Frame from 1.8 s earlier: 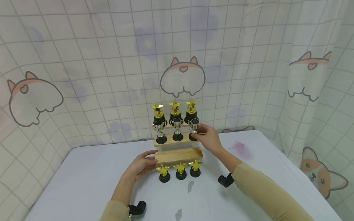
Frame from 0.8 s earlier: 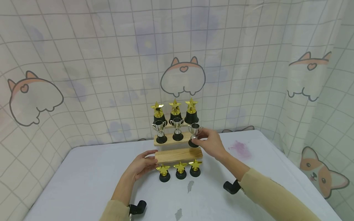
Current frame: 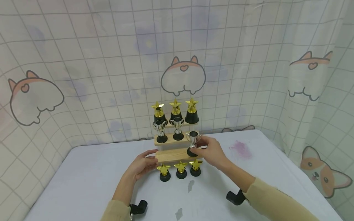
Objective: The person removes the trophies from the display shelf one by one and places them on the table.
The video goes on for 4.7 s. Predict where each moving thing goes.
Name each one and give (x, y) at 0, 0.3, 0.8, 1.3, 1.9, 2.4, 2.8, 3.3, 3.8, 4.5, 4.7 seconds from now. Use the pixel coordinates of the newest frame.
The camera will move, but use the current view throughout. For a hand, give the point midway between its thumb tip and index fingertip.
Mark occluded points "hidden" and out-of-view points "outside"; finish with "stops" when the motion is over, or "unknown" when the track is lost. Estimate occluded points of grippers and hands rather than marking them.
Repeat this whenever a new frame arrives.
silver cup trophy with black base: (193, 144) (191, 147) (188, 154) (184, 159) (178, 167) (175, 172) (173, 175) (168, 180) (167, 183) stops
right hand: (190, 146) (189, 149) (185, 156) (182, 161) (177, 168) (174, 172) (172, 176) (167, 180) (167, 183) stops

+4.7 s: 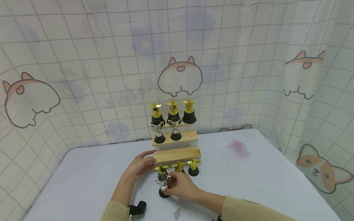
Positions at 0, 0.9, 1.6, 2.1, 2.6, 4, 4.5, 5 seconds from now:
right hand: (164, 185) (164, 181) (164, 179) (163, 179) (168, 180) (181, 138) (179, 132) (176, 131)

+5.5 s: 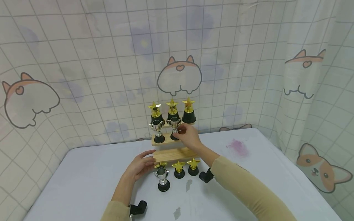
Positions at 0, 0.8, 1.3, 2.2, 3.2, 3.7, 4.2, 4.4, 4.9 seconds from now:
silver cup trophy with black base: (175, 129) (176, 130) (177, 131) (176, 135) (177, 143) (179, 146) (179, 151) (180, 153) (181, 159)
right hand: (175, 131) (175, 131) (175, 133) (175, 137) (176, 145) (178, 149) (178, 152) (179, 155) (180, 161)

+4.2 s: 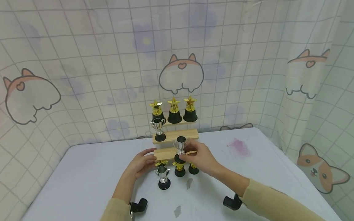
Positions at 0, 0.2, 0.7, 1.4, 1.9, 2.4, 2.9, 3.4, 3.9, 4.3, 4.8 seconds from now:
silver cup trophy with black base: (180, 149) (181, 152) (182, 157) (183, 167) (184, 174) (183, 177) (182, 180) (182, 178) (181, 177) stops
right hand: (180, 151) (180, 154) (181, 159) (182, 168) (182, 173) (182, 177) (181, 179) (181, 178) stops

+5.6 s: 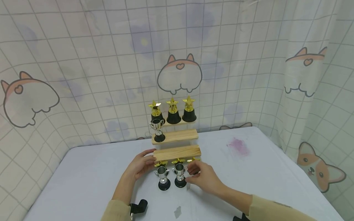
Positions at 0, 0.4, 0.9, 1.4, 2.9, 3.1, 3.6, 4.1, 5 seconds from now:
right hand: (186, 171) (188, 168) (190, 159) (187, 152) (168, 137) (166, 135) (161, 132) stops

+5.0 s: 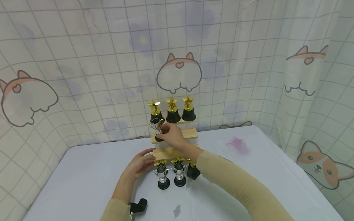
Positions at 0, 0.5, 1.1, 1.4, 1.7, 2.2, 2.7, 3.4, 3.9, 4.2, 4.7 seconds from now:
silver cup trophy with black base: (158, 130) (160, 129) (163, 130) (166, 132) (170, 133) (176, 134) (182, 137) (191, 141) (196, 147) (198, 151) (202, 160)
right hand: (159, 131) (161, 131) (163, 132) (166, 134) (169, 135) (175, 137) (180, 139) (190, 143) (194, 149) (196, 153) (199, 162)

